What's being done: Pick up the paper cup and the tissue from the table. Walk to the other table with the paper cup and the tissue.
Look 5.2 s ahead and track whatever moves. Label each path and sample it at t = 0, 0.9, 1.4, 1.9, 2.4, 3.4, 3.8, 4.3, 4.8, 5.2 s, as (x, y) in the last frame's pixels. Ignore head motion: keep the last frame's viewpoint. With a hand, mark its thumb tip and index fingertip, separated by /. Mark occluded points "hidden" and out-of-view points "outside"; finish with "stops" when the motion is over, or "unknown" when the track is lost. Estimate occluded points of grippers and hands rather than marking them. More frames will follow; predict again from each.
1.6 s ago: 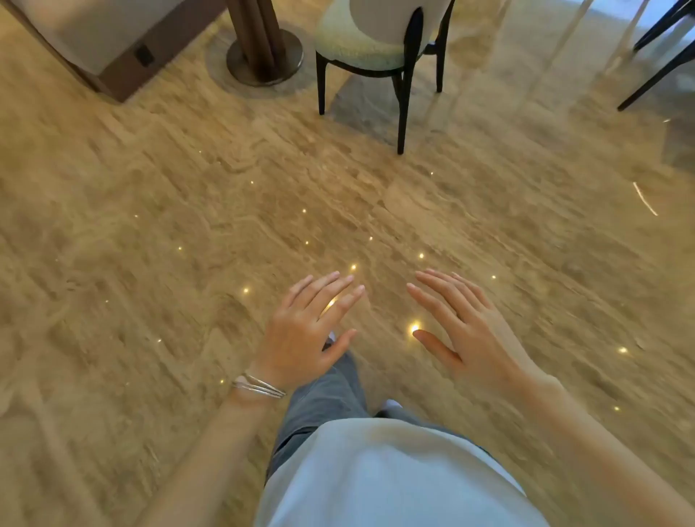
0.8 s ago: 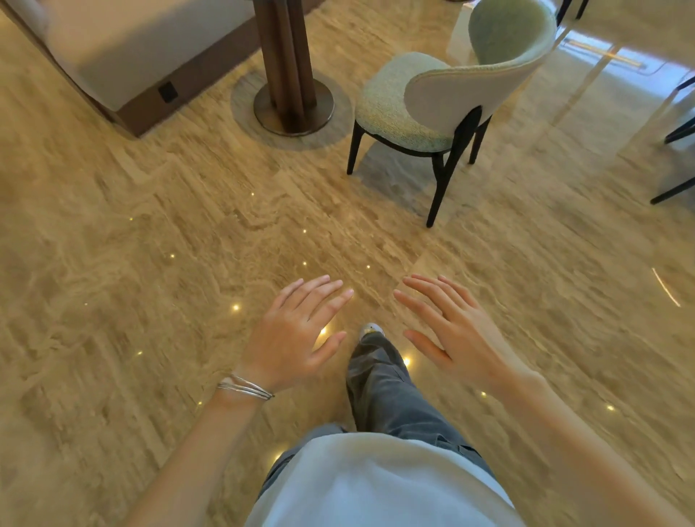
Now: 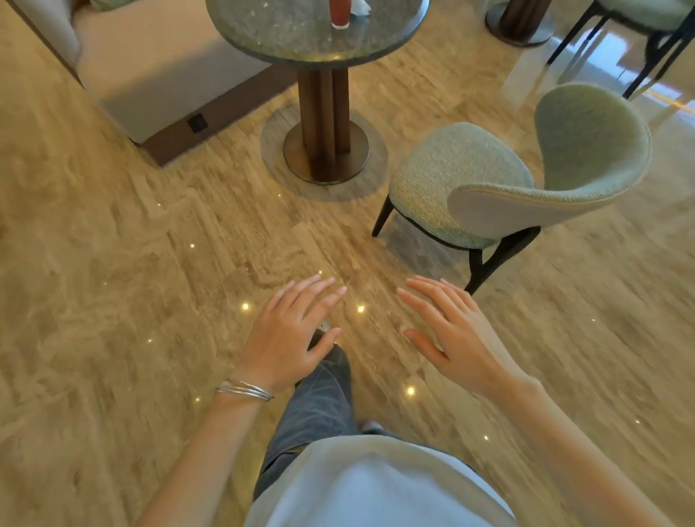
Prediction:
red paper cup: (340, 11) (340, 11) (340, 11) (340, 11) (340, 11) (314, 15) (304, 17) (250, 1) outside outside
white tissue: (361, 8) (361, 8) (361, 8) (361, 8) (361, 8) (345, 21) (337, 29) (296, 15) outside outside
left hand: (340, 327)/(341, 288) (308, 107)/(314, 93) outside outside outside (316, 2)/outside (306, 2)/outside outside outside outside
right hand: (406, 327)/(399, 289) (351, 100)/(354, 87) (367, 2)/outside outside outside (346, 19)/(341, 6) (339, 17)/(334, 17) (289, 1)/outside outside outside

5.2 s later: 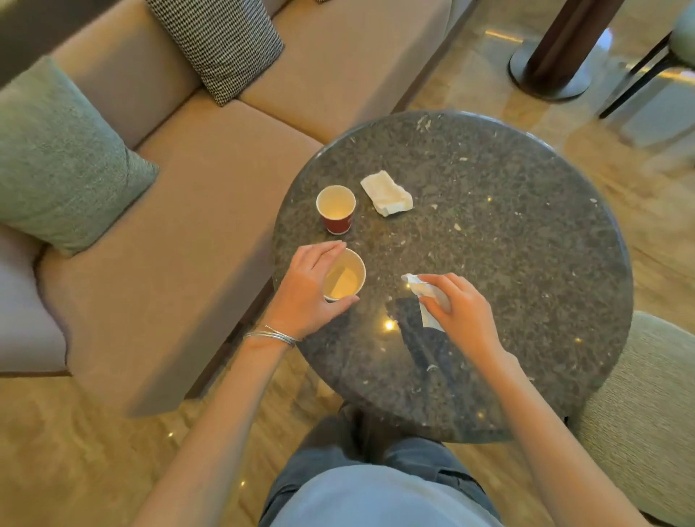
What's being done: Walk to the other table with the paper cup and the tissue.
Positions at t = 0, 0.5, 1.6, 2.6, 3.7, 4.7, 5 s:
red paper cup: (342, 275) (330, 187) (343, 207) (364, 201) outside outside outside
white tissue: (426, 296) (405, 232) (396, 205) (410, 254) outside outside outside
white tissue: (387, 193) (387, 193) (387, 193) (395, 233) hidden hidden hidden
left hand: (356, 299)/(342, 244) (340, 200)/(335, 159) (344, 219)/(351, 184) (355, 217)/(379, 173) outside outside outside
right hand: (423, 296)/(422, 279) (401, 226)/(400, 209) (377, 208)/(384, 192) (404, 243)/(411, 228) outside outside outside

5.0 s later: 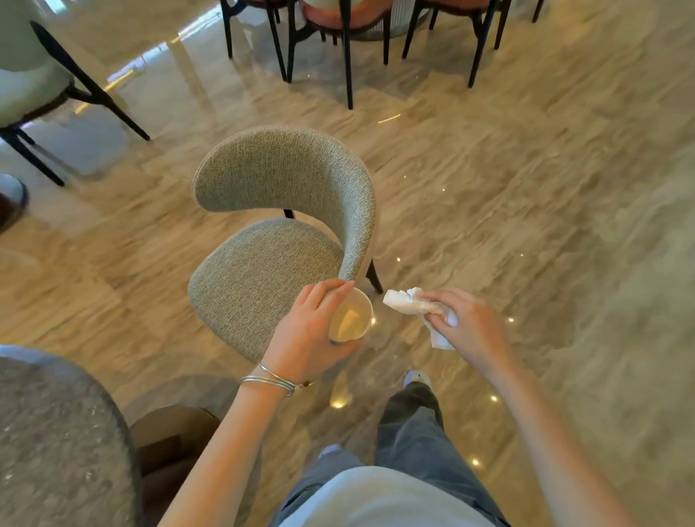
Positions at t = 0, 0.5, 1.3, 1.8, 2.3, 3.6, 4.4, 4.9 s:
red paper cup: (350, 315) (435, 198) (390, 62) (351, 31) (302, 15) outside outside outside
white tissue: (421, 310) (499, 182) (434, 41) (383, 1) outside outside outside outside
left hand: (366, 338)/(353, 279) (455, 214)/(428, 174) (406, 73)/(382, 47) (367, 36)/(340, 20) (318, 17)/(287, 7) outside outside outside
right hand: (426, 315)/(415, 294) (502, 186)/(493, 171) (439, 47)/(432, 35) (388, 3)/outside outside outside outside outside

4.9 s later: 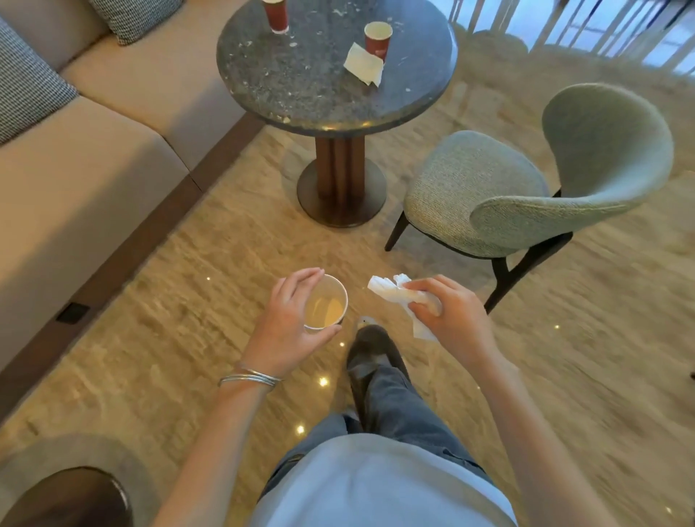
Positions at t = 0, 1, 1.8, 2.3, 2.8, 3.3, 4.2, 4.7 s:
red paper cup: (324, 302) (336, 82) (330, 53) (331, 61) (333, 58) outside outside (376, 26)
white tissue: (405, 297) (389, 93) (366, 39) (365, 69) (368, 86) (372, 74) (372, 82) (371, 85)
white tissue: (364, 64) (364, 64) (364, 64) (357, 67) (358, 86) (359, 78) (358, 84) (359, 85)
left hand: (341, 326)/(323, 268) (346, 99)/(335, 61) (334, 65)/(334, 39) (335, 71)/(334, 47) (338, 69)/(337, 45) outside (391, 1)/outside (379, 39)/(379, 13)
right hand: (409, 305)/(404, 285) (393, 98)/(388, 89) (369, 41)/(370, 37) (361, 78)/(363, 72) (369, 94)/(370, 84) (379, 76)/(382, 65) (377, 90)/(381, 80) (379, 93)/(381, 82)

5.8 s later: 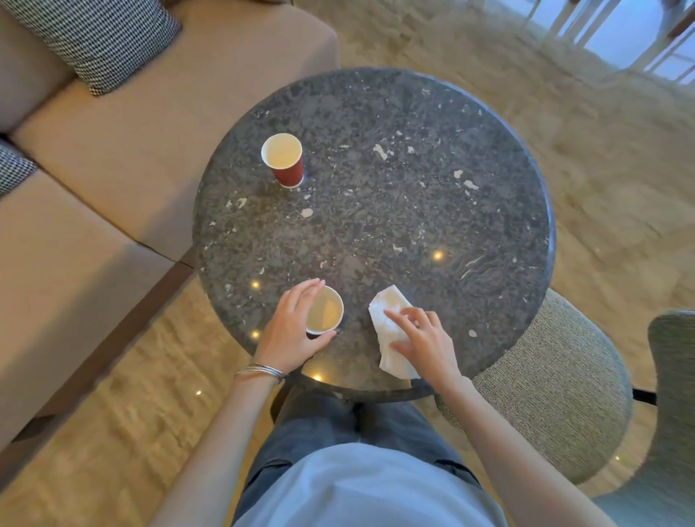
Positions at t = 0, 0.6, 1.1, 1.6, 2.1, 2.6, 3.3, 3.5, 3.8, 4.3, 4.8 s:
red paper cup: (324, 310) (209, 302) (171, 270) (221, 180) (239, 94) (267, 132) (244, 181) (241, 184) (242, 188) (271, 244) (274, 484)
white tissue: (392, 327) (289, 334) (253, 307) (300, 235) (309, 203) (305, 201) (288, 229) (285, 235) (286, 234) (291, 309) outside
left hand: (335, 330)/(322, 279) (216, 326)/(218, 273) (178, 296)/(181, 238) (228, 206)/(230, 149) (244, 125)/(251, 64) (264, 154)/(285, 111) (234, 200)/(264, 166) (230, 204)/(262, 170) (229, 207)/(264, 175) (252, 265)/(301, 230) (246, 508)/(313, 483)
right hand: (393, 348)/(388, 318) (295, 332)/(296, 321) (262, 300)/(267, 287) (308, 229)/(313, 219) (319, 198)/(322, 190) (318, 196)/(322, 189) (279, 235)/(292, 224) (272, 250)/(286, 233) (282, 245)/(288, 236) (296, 319)/(308, 303) outside

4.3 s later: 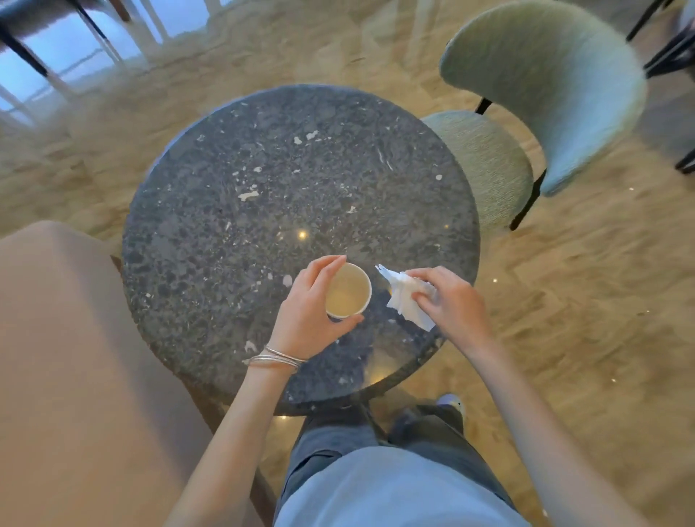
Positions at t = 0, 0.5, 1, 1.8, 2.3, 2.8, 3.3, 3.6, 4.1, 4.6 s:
red paper cup: (346, 290) (561, 334) outside outside outside outside outside outside outside outside
white tissue: (406, 296) (612, 367) outside outside outside outside outside outside outside outside
left hand: (362, 315)/(344, 256) (577, 364)/(564, 300) outside outside outside outside outside outside outside outside
right hand: (417, 294)/(407, 277) (620, 370)/(617, 343) outside outside outside outside outside outside outside outside

